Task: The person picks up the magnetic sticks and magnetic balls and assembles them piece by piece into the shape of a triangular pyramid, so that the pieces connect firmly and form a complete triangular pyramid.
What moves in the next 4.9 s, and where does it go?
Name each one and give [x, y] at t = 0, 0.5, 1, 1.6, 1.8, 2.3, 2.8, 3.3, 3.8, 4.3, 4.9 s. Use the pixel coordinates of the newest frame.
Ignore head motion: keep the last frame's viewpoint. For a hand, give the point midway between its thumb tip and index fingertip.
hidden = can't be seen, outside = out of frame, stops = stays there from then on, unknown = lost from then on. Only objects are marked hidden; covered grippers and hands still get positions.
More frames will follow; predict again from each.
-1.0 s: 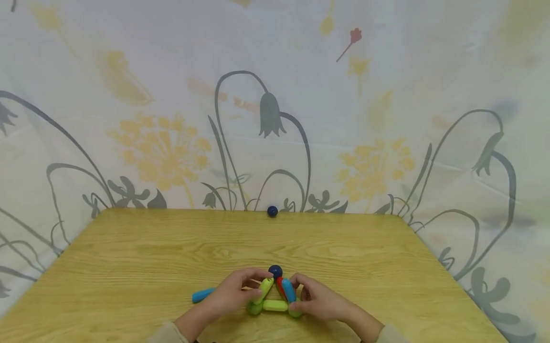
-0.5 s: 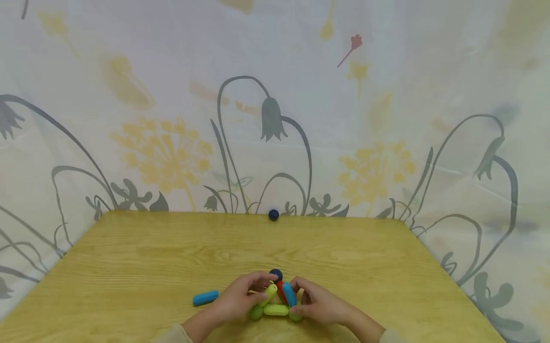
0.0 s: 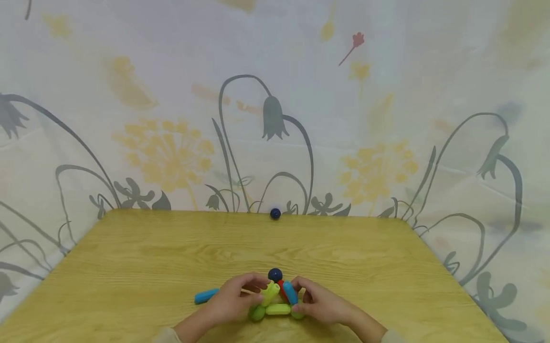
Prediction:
light blue magnetic stick: [206, 296] [206, 296] [210, 296] [240, 277] [253, 272] [264, 285] [270, 292] stops
dark blue magnetic ball: [275, 213] [275, 213] [275, 213] [275, 213] [275, 213] [275, 213] [275, 213] [275, 213] [275, 213] [274, 214] [283, 235]
left hand: [270, 287] [233, 287] [222, 294] [249, 270] [261, 267] [273, 277] [278, 287] stops
right hand: [292, 299] [291, 300] [291, 300] [290, 296] [290, 289] [284, 277] [280, 273] [281, 266] [282, 239] [278, 218] [281, 236]

